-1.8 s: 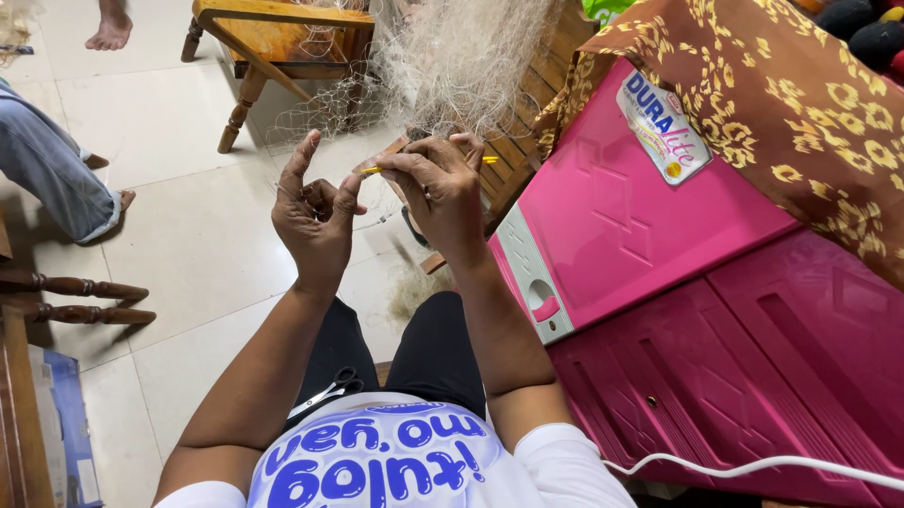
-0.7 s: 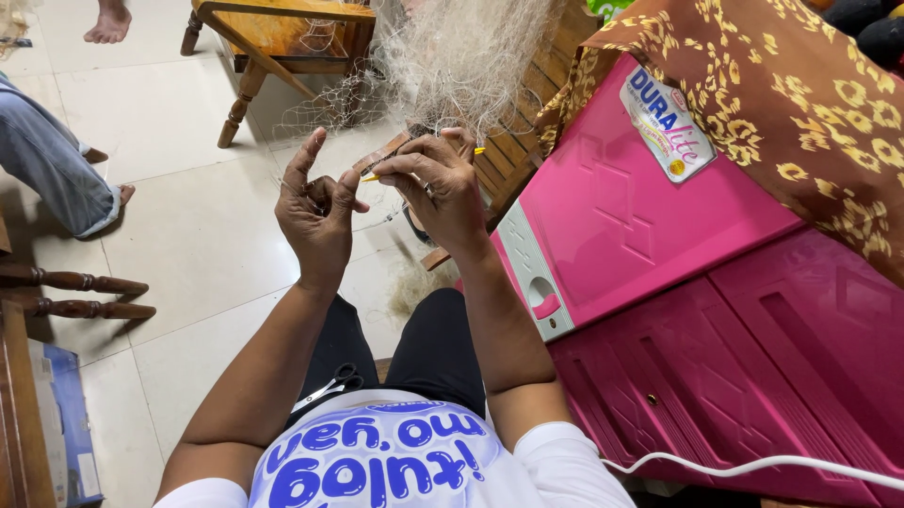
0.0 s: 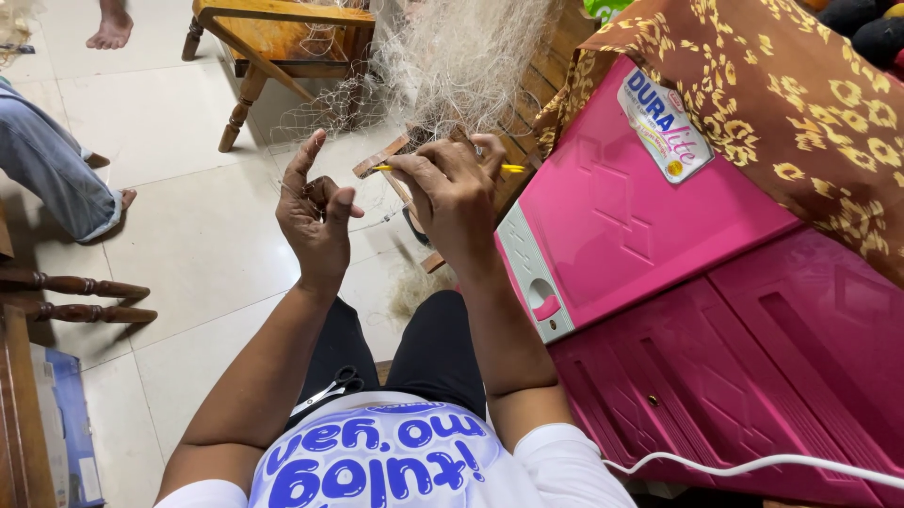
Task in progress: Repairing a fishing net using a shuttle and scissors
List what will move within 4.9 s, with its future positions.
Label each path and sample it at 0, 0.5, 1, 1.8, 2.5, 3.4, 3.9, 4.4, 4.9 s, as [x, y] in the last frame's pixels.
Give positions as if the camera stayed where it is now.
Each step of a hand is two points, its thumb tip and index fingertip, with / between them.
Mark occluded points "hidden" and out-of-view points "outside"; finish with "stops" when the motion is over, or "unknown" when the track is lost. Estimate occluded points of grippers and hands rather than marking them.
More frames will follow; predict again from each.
yellow netting shuttle: [446, 168] [477, 206] [445, 157] [430, 160] [425, 160] [416, 166] [421, 163] [421, 166] [395, 182]
left hand: [352, 189]/[316, 138] [385, 176]/[322, 124] [332, 162]/[326, 140] [339, 163]/[335, 146] [339, 159]/[339, 139] [343, 159]/[343, 140] [353, 185]/[335, 140] [345, 182]/[337, 148] [357, 183]/[340, 141]
right hand: [394, 165]/[389, 163] [423, 216]/[420, 205] [389, 161]/[388, 163] [375, 163]/[375, 165] [374, 171]/[369, 168] [367, 182]/[367, 181] [366, 178]/[366, 174] [369, 178]/[369, 175] [356, 197]/[356, 180]

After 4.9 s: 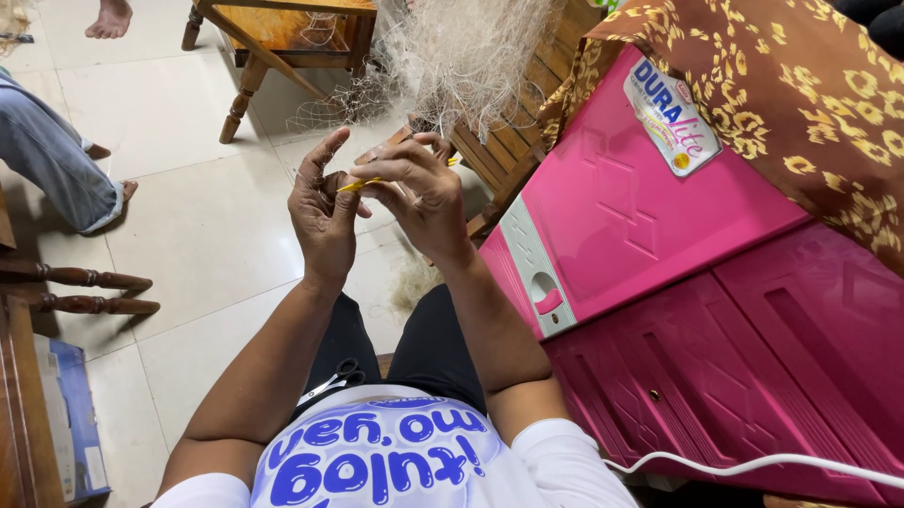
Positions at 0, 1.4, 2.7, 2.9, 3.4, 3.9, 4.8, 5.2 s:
yellow netting shuttle: [395, 175] [350, 304] [308, 276] [309, 287] [332, 273] [318, 289] [297, 289] [295, 293]
translucent fishing net: [452, 56] [448, 48] [447, 35] [451, 38] [449, 37] [452, 38] [431, 34] [428, 32]
left hand: [357, 176]/[339, 133] [307, 198]/[291, 151] [293, 222]/[303, 209] [315, 242]/[304, 211] [320, 258]/[322, 219] [322, 250]/[315, 220] [294, 255]/[263, 209] [284, 268]/[268, 210]
right hand: [356, 189]/[355, 172] [336, 305]/[319, 256] [308, 289]/[304, 258] [311, 300]/[327, 253] [329, 285]/[365, 295] [314, 296]/[347, 320] [352, 279]/[361, 289] [331, 378]/[326, 369]

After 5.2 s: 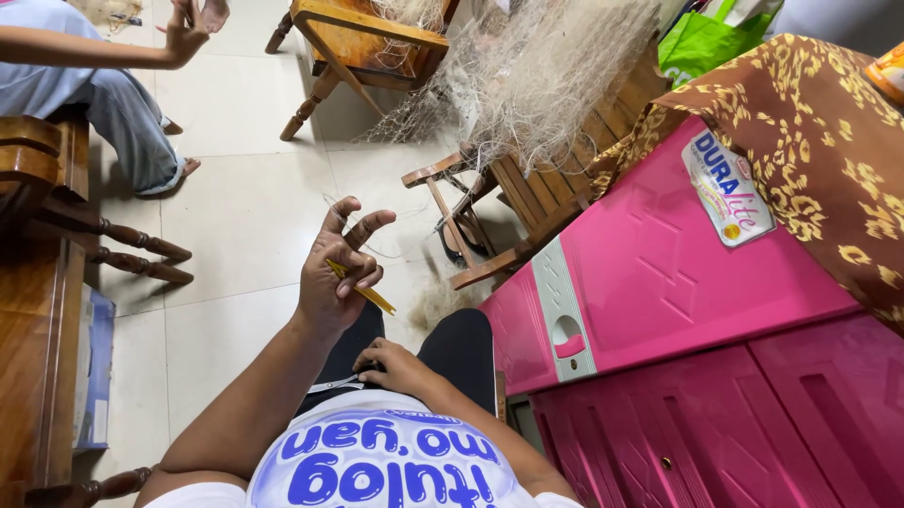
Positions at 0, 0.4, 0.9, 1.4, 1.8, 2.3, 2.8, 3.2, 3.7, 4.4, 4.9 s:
yellow netting shuttle: [360, 286] [357, 286] [338, 277] [356, 289] [363, 297] [363, 298] [363, 298] [363, 299] [334, 282] stops
black-handled scissors: [347, 382] [349, 378] [415, 352] [455, 283] [441, 251] [435, 247] [433, 245] [432, 245] [436, 316] [341, 386] [341, 384]
translucent fishing net: [530, 80] [529, 81] [533, 74] [545, 71] [550, 74] [541, 71] stops
left hand: [356, 262]/[354, 208] [348, 262]/[351, 205] [326, 253]/[332, 191] [350, 270]/[358, 205] [356, 279]/[365, 215] [356, 280]/[365, 216] [355, 283]/[367, 218] [354, 282]/[366, 216] [316, 265]/[329, 192] stops
right hand: [358, 377]/[354, 367] [368, 384]/[369, 369] [417, 371]/[424, 356] [471, 323]/[444, 310] [454, 288]/[441, 291] [439, 282]/[436, 285] [433, 279]/[438, 284] [431, 281]/[437, 284] [433, 331]/[445, 316] [370, 383]/[370, 372] [372, 380]/[370, 372]

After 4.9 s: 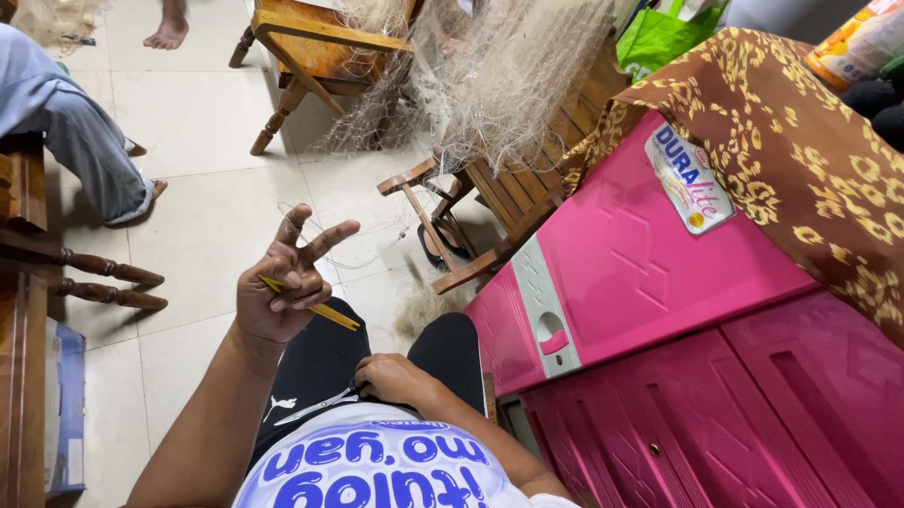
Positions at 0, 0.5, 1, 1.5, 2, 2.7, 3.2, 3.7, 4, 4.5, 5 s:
yellow netting shuttle: [309, 302] [335, 317] [319, 310] [315, 308] [319, 302] [298, 305] [290, 303] [299, 294] [312, 288] [356, 306] [396, 321]
translucent fishing net: [501, 79] [506, 67] [514, 60] [517, 59] [511, 69] [491, 121] [493, 113] [496, 134] [506, 148] [504, 159] [503, 161]
left hand: [291, 286]/[302, 212] [322, 299]/[342, 230] [302, 293]/[321, 224] [294, 287]/[315, 221] [299, 241]/[328, 202] [255, 229]/[264, 245] [245, 224]/[259, 231] [262, 214]/[276, 212] [279, 210]/[295, 199] [342, 229]/[373, 230] [407, 255]/[411, 256]
right hand: [359, 395]/[357, 387] [377, 306]/[361, 258] [493, 246]/[490, 241] [530, 249]/[526, 242] [507, 285]/[498, 284] [486, 268]/[473, 264] [478, 266]/[469, 258] [474, 265]/[469, 258] [451, 269]/[451, 263] [438, 272]/[436, 267] [441, 272]/[439, 267]

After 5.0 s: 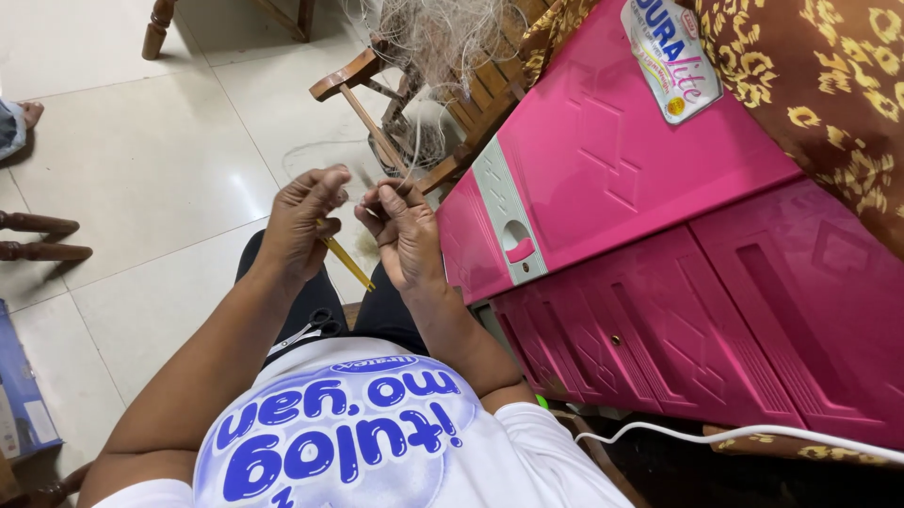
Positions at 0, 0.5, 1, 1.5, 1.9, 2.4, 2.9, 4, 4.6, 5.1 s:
yellow netting shuttle: [339, 251] [306, 268] [306, 279] [305, 280] [307, 281] [303, 272] [313, 281] [333, 300] [315, 289] [313, 275]
translucent fishing net: [445, 34] [434, 33] [430, 41] [426, 49] [428, 48] [429, 49] [431, 48] [435, 57] stops
left hand: [339, 171]/[345, 172] [275, 180]/[278, 192] [284, 198]/[287, 208] [296, 208]/[293, 217] [313, 223]/[298, 224] [311, 207]/[297, 216] [297, 201]/[286, 217] [318, 205]/[316, 226] [277, 187]/[279, 198] [293, 182]/[294, 190]
right hand: [384, 188]/[381, 182] [376, 204]/[372, 202] [374, 212]/[367, 217] [356, 219]/[350, 220] [365, 220]/[360, 223] [363, 223]/[358, 227] [375, 211]/[368, 209] [330, 242]/[336, 229] [344, 238]/[348, 232] [341, 236]/[346, 228]

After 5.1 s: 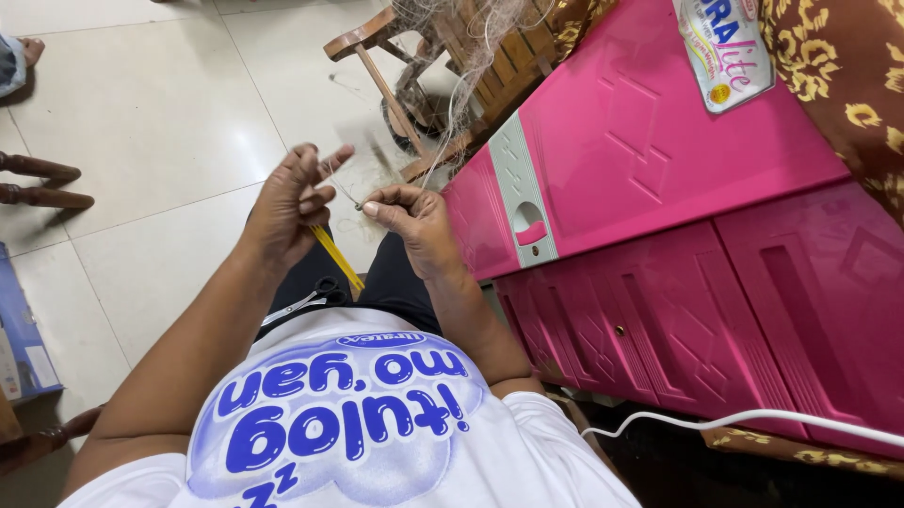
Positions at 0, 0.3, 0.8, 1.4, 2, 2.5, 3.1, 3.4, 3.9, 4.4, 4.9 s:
yellow netting shuttle: [329, 247] [338, 255] [355, 263] [356, 272] [359, 258] [358, 257] [348, 260] [334, 248] [341, 251] [349, 262] [342, 263]
translucent fishing net: [476, 25] [483, 29] [487, 35] [483, 30] [484, 17] [481, 2] outside outside outside outside outside
left hand: [313, 147]/[313, 156] [341, 179]/[326, 173] [357, 189]/[361, 190] [352, 194]/[350, 190] [341, 174]/[353, 172] [318, 169]/[329, 167] [309, 172]/[316, 184] [303, 167]/[312, 180] [303, 164]/[302, 179] [296, 166]/[305, 174] [301, 174]/[309, 181]
right hand: [360, 207]/[365, 199] [368, 200]/[373, 193] [390, 191]/[393, 185] [425, 188]/[421, 183] [411, 198]/[410, 193] [412, 194]/[410, 190] [413, 193]/[411, 188] [409, 194]/[406, 190] [411, 194]/[408, 189] [413, 187]/[410, 182] [414, 177]/[410, 173]

